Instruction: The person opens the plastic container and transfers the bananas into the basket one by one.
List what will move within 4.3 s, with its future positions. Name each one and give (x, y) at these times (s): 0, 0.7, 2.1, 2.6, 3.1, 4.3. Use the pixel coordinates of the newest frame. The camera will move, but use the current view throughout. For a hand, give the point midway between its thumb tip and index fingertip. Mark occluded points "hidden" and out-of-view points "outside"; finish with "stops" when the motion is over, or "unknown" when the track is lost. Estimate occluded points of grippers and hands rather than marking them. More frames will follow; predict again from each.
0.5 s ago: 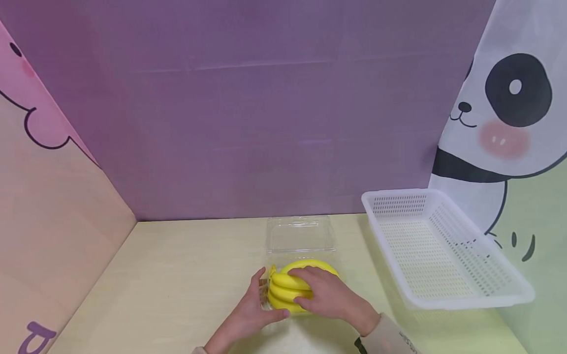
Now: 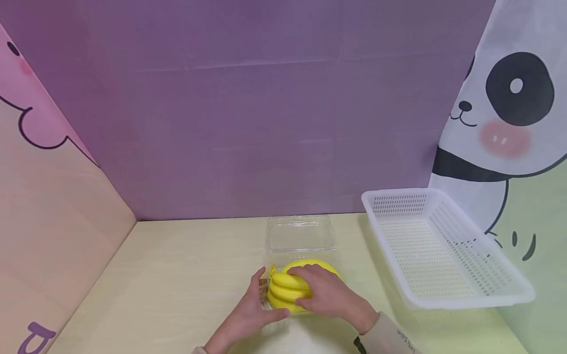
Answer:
bunch of three yellow bananas: (299, 292) (299, 292) (298, 285) (299, 283) (302, 281) (318, 270)
right hand: (285, 284) (286, 283) (288, 274) (291, 272) (295, 270) (312, 261)

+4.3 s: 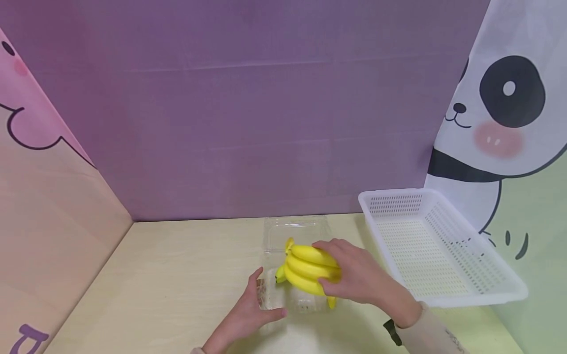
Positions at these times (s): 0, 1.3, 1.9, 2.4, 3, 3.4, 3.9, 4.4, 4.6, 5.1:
bunch of three yellow bananas: (315, 270) (344, 267) (363, 255) (377, 248) (389, 243) (397, 243) (409, 246) (417, 247) (420, 248) (429, 249)
right hand: (310, 261) (342, 261) (360, 250) (372, 242) (385, 235) (393, 238) (402, 240) (409, 240) (413, 239) (420, 238)

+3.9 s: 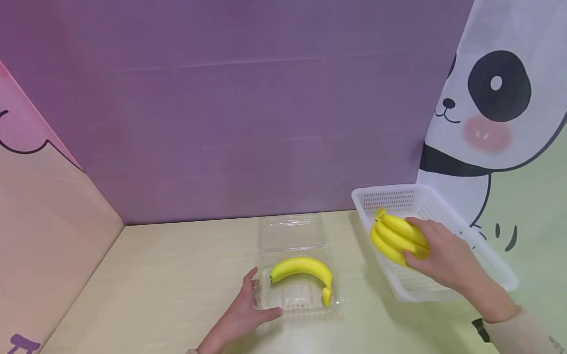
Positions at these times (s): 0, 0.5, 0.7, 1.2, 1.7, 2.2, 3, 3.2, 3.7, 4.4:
bunch of three yellow bananas: (401, 242) (409, 242) (412, 243) (421, 244) (426, 243) (433, 246) (438, 250) (438, 250) (441, 254) (441, 258)
right hand: (395, 235) (402, 235) (405, 234) (413, 234) (416, 233) (419, 236) (421, 240) (421, 241) (424, 243) (429, 247)

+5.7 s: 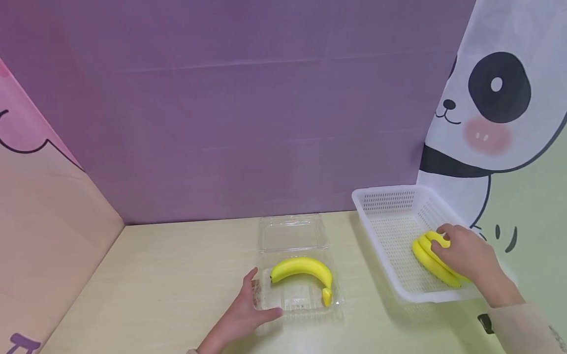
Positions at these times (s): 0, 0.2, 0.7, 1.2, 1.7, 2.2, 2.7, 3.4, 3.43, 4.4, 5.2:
right hand: (423, 239) (421, 239) (414, 237) (408, 237) (398, 238) (390, 242) (378, 247) (361, 256) (360, 256) (340, 256) (324, 254)

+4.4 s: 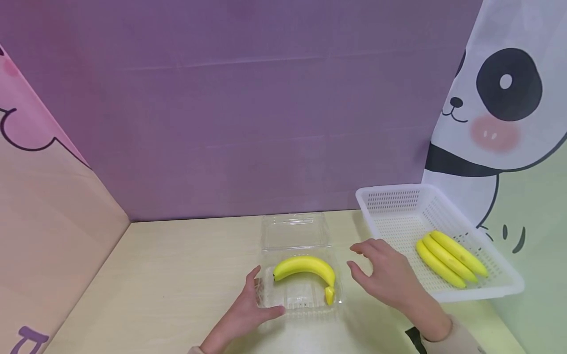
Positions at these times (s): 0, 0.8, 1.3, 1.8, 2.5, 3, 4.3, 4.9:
right hand: (342, 255) (327, 253) (318, 252) (310, 254) (301, 257) (300, 259) (294, 261) (289, 268)

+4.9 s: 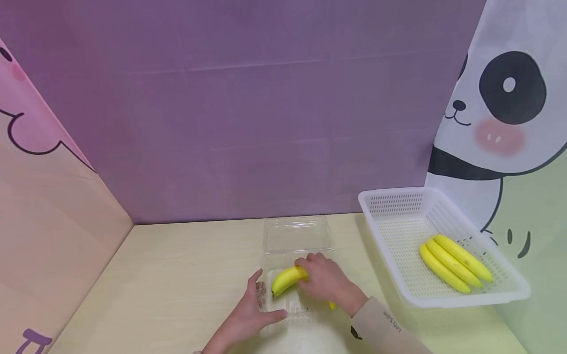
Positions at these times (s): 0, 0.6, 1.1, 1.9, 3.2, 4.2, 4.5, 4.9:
single yellow banana: (307, 274) (303, 281) (303, 275) (304, 266) (324, 254) (340, 248) (346, 246) (355, 244)
right hand: (291, 272) (285, 279) (285, 273) (287, 263) (307, 251) (323, 246) (329, 244) (338, 243)

